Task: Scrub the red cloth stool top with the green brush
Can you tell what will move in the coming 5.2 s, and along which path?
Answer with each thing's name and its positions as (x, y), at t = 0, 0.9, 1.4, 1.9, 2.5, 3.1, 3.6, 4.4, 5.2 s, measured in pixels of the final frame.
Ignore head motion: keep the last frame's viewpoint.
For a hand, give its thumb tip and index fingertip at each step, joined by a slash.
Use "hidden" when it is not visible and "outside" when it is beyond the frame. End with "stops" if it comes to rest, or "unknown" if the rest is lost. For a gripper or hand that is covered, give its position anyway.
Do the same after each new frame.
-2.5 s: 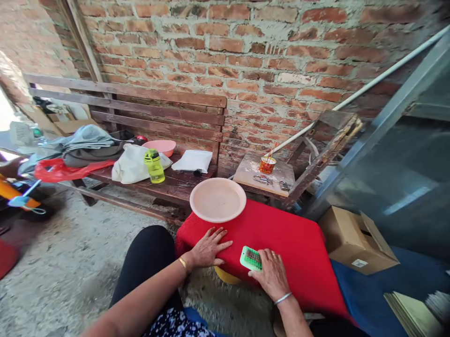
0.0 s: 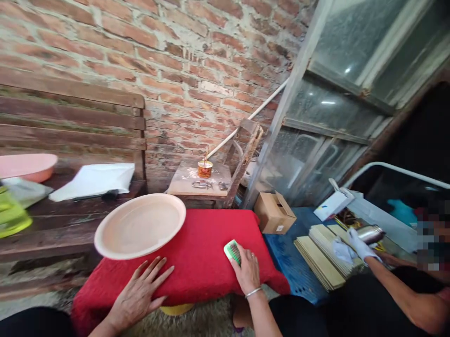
green scrub brush: (233, 253) (238, 244) (225, 240) (216, 245) (222, 241) (218, 240) (199, 245) (218, 243) (199, 254)
left hand: (165, 293)/(173, 268) (163, 281)/(169, 267) (156, 286)/(171, 279) (163, 277)/(172, 269) (171, 270)/(175, 257) (161, 282)/(171, 268) (162, 286)/(170, 271) (173, 270)/(176, 258) (174, 270)/(177, 258)
right hand: (237, 257)/(240, 245) (236, 247)/(240, 238) (223, 245)/(227, 235) (215, 251)/(219, 238) (220, 246)/(225, 237) (218, 246)/(221, 234) (198, 252)/(203, 240) (217, 246)/(220, 239) (198, 260)/(200, 250)

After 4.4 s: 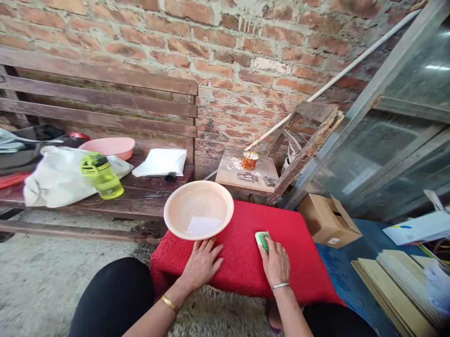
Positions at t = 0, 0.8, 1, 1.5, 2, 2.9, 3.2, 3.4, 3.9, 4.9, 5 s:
green scrub brush: (263, 242) (244, 248) (255, 246) (260, 258) (267, 260) (273, 241) (288, 246) (253, 246) (280, 237) (279, 235) (273, 236)
right hand: (262, 245)/(265, 238) (245, 256)/(245, 244) (254, 251)/(255, 241) (260, 263)/(262, 252) (267, 267)/(269, 256) (274, 247)/(275, 239) (285, 252)/(290, 242) (259, 258)/(253, 245) (284, 246)/(290, 241) (279, 244)/(278, 238) (274, 246)/(271, 240)

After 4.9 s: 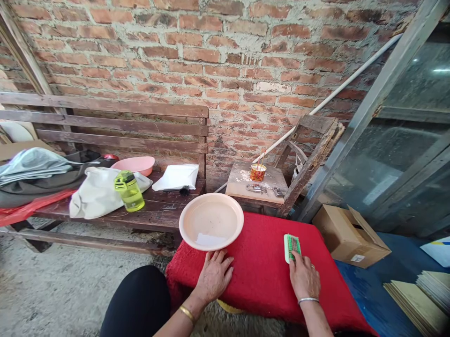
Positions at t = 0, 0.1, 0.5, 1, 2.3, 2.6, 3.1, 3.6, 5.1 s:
green scrub brush: (292, 249) (286, 249) (264, 248) (262, 250) (292, 255) (271, 269) (283, 263) (277, 259) (264, 275)
right hand: (293, 258)/(291, 252) (287, 260)/(284, 254) (269, 260)/(266, 254) (267, 263)/(263, 257) (297, 265)/(296, 261) (279, 281)/(276, 279) (292, 271)/(291, 270) (277, 265)/(279, 257) (266, 285)/(264, 273)

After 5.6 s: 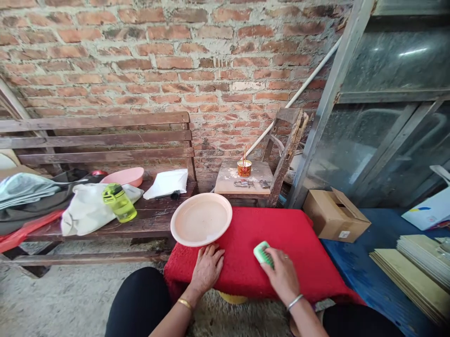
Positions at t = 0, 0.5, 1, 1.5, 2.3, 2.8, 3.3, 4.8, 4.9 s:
green scrub brush: (264, 255) (302, 248) (282, 250) (282, 256) (337, 270) (315, 250) (242, 249) (259, 213) (282, 214)
left hand: (219, 257)/(224, 251) (219, 256)/(224, 251) (217, 256)/(223, 251) (217, 256)/(223, 251) (218, 256)/(223, 252) (218, 257)/(224, 252) (223, 256)/(225, 253) (226, 262)/(229, 250) (228, 262)/(229, 251)
right hand: (266, 262)/(264, 253) (302, 251)/(306, 245) (285, 258)/(283, 248) (284, 263)/(282, 253) (335, 262)/(341, 262) (314, 250)/(318, 245) (240, 253)/(238, 244) (261, 217)/(263, 212) (280, 215)/(285, 212)

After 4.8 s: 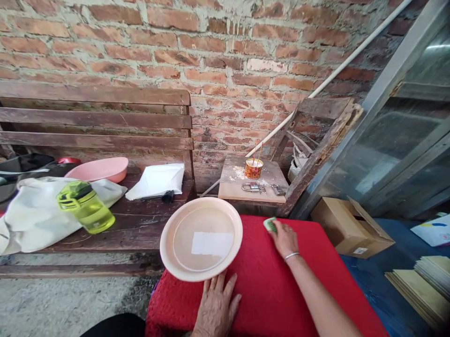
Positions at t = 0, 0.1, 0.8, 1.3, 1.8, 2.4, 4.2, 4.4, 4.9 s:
green scrub brush: (271, 226) (298, 228) (268, 221) (336, 239) (245, 237) (378, 278) (298, 250) (272, 266) (304, 255)
left hand: (232, 292)/(235, 276) (234, 292)/(236, 277) (230, 297)/(233, 281) (233, 294)/(234, 280) (236, 287)/(236, 275) (231, 287)/(235, 274) (225, 285)/(231, 277) (226, 285)/(232, 277) (230, 286)/(234, 277)
right hand: (273, 231)/(274, 224) (296, 230)/(301, 226) (268, 225)/(268, 219) (330, 234)/(338, 233) (248, 241)/(247, 232) (378, 272)/(367, 266) (300, 255)/(297, 245) (278, 270)/(271, 256) (306, 259)/(303, 247)

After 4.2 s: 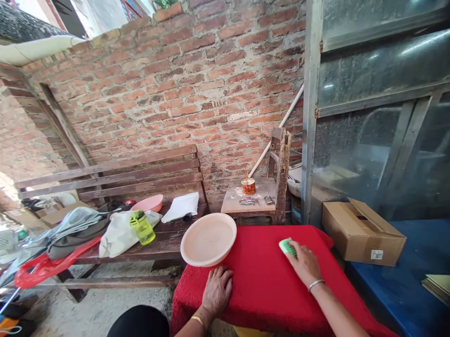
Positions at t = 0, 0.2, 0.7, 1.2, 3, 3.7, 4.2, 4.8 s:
green scrub brush: (288, 248) (267, 265) (298, 255) (250, 259) (293, 286) (258, 282) (264, 279) (369, 305)
left hand: (228, 279)/(233, 274) (228, 279)/(234, 275) (231, 281)/(235, 274) (236, 282)/(236, 278) (227, 286)/(229, 283) (202, 282)/(206, 283) (211, 282)/(215, 282) (224, 316)/(228, 276)
right hand: (289, 252)/(289, 245) (272, 267)/(267, 257) (297, 257)/(298, 248) (248, 261)/(250, 252) (283, 282)/(295, 273) (250, 283)/(262, 268) (256, 284)/(268, 270) (354, 298)/(370, 293)

